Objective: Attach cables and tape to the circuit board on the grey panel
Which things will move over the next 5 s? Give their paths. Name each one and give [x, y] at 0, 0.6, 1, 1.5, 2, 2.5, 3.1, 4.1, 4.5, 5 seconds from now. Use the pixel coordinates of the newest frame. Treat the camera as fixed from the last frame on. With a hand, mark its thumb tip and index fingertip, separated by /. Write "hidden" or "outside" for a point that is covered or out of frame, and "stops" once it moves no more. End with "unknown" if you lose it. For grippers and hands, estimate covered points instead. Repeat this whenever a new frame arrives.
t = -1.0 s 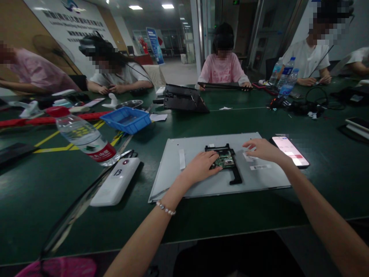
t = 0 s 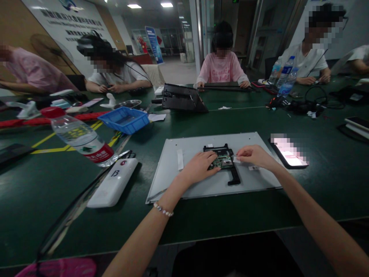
long white tape strip: [180, 159] [180, 159] [180, 159] [180, 159] [180, 159] [181, 156] [189, 170] [189, 171] [189, 171] [190, 167]
left hand: [219, 168]/[220, 157] [219, 168]/[220, 157] [219, 169]/[220, 157] [220, 169]/[220, 156] [179, 155]/[181, 148] [176, 153]/[177, 153] [189, 170]/[192, 167] [204, 144]/[205, 139] [188, 147]/[187, 144] [183, 159]/[187, 160]
right hand: [239, 159]/[237, 158] [237, 162]/[235, 161] [236, 162]/[235, 162] [235, 162]/[233, 161] [238, 155]/[234, 156] [235, 149]/[229, 149] [198, 188]/[194, 183] [225, 139]/[222, 139] [237, 145]/[232, 144] [240, 161]/[236, 158]

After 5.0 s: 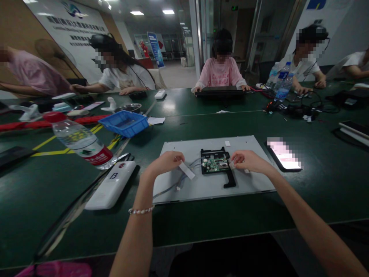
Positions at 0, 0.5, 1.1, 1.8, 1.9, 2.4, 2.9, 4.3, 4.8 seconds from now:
long white tape strip: [186, 170] [176, 165] stops
small white tape square: [227, 143] [227, 143] [227, 143] [217, 146] [215, 146] [207, 149] stops
short translucent white tape piece: [231, 164] [248, 157] [244, 160] [244, 160] [244, 160] [242, 160] [241, 159] [237, 160] [231, 164]
left hand: [180, 162]/[185, 163] [175, 155]/[179, 150] [213, 171]/[215, 156] [213, 172]/[214, 161] [213, 172]/[215, 161] [213, 172]/[214, 160] [214, 172]/[215, 159] [214, 171]/[217, 158] [228, 175]/[232, 166]
right hand: [237, 165]/[233, 161] [250, 155]/[250, 153] [230, 145]/[229, 145] [210, 150]/[212, 152] [210, 150]/[211, 153] [219, 149]/[216, 146] [249, 161]/[244, 157] [242, 161]/[239, 160] [233, 166]/[231, 165]

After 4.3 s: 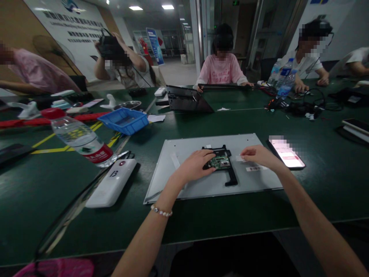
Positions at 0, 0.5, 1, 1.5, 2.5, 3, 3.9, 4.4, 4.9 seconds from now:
long white tape strip: [175, 161] [175, 161] [175, 161] [177, 162] [184, 167] [186, 171] hidden hidden hidden
small white tape square: [209, 146] [209, 146] [209, 146] [209, 146] [209, 146] [209, 146] [208, 146] [229, 141] [230, 142]
short translucent white tape piece: [239, 158] [233, 162] [234, 160] [235, 161] [234, 161] [243, 156] [248, 157] stops
left hand: [215, 169]/[218, 156] [229, 173]/[233, 164] [219, 161]/[223, 150] [178, 158]/[177, 148] [190, 169]/[191, 162] [190, 180]/[191, 164] [182, 164]/[184, 166] [185, 164]/[185, 164] [185, 161]/[187, 159]
right hand: [243, 159]/[241, 158] [235, 163]/[233, 163] [235, 159]/[233, 159] [236, 157]/[233, 158] [238, 160]/[234, 157] [242, 156]/[241, 157] [211, 149]/[208, 147] [229, 142]/[226, 143] [247, 154]/[243, 148]

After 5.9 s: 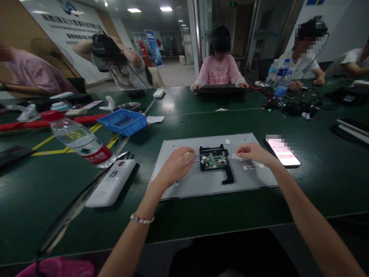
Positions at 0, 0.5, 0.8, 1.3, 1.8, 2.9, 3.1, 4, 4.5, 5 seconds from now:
long white tape strip: hidden [178, 158] [178, 158] [178, 158] [178, 158] [180, 157] [186, 169] hidden hidden hidden
small white tape square: [227, 142] [227, 142] [227, 142] [227, 142] [227, 142] [227, 142] [227, 142] [227, 140] [211, 147] [210, 146]
short translucent white tape piece: [235, 156] [230, 161] stops
left hand: [194, 161]/[198, 158] [226, 164]/[231, 161] [227, 167]/[232, 165] [227, 168]/[232, 165] [211, 155]/[216, 149] [174, 150]/[175, 151] [181, 159]/[181, 160] [201, 173]/[205, 157] [205, 174]/[209, 160] [205, 173]/[209, 159]
right hand: [239, 156]/[237, 156] [234, 161]/[231, 160] [232, 161]/[230, 161] [233, 161]/[230, 159] [234, 158]/[231, 157] [234, 157]/[230, 157] [234, 156]/[230, 156] [228, 141]/[226, 142] [212, 149]/[210, 149] [228, 150]/[225, 148]

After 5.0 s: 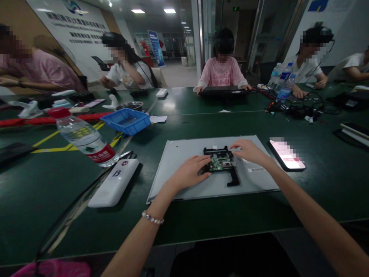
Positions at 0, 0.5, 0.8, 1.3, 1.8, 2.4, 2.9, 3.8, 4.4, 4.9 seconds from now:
long white tape strip: hidden hidden [192, 171] [183, 164] stops
small white tape square: [214, 147] [214, 147] [214, 147] [214, 147] [214, 147] [229, 140] [236, 142] [236, 142] [237, 142] hidden
short translucent white tape piece: [234, 163] [236, 162] [247, 156] [248, 154] hidden hidden [252, 155] stops
left hand: [210, 174]/[214, 160] [210, 172]/[215, 160] [194, 157]/[194, 148] [183, 157]/[186, 157] [181, 155]/[183, 150] [181, 153]/[183, 148] [185, 151]/[186, 142] [222, 164]/[220, 149] [221, 164]/[217, 150] [221, 163]/[214, 142]
right hand: [234, 151]/[230, 149] [238, 162]/[237, 162] [249, 155]/[248, 156] [251, 153]/[249, 151] [233, 148]/[228, 143] [231, 141]/[228, 141] [247, 146]/[243, 142] [246, 149]/[244, 145] [240, 144]/[237, 144] [218, 144]/[217, 146]

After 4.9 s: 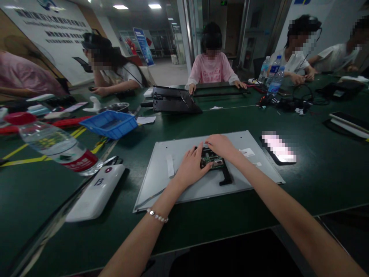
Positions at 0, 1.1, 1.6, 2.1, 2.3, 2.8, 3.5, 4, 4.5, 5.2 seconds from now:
short translucent white tape piece: [246, 152] hidden [239, 153] [236, 154] [231, 157] [225, 159] [227, 159] [229, 162] [230, 159] [243, 153]
right hand: [208, 143]/[208, 145] [213, 144]/[209, 143] [244, 154]/[241, 151] [241, 154]/[238, 153] [235, 158]/[232, 158] [228, 161]/[224, 157] [229, 158]/[224, 154] [231, 154]/[227, 153] [233, 159]/[230, 156] [243, 148]/[240, 147]

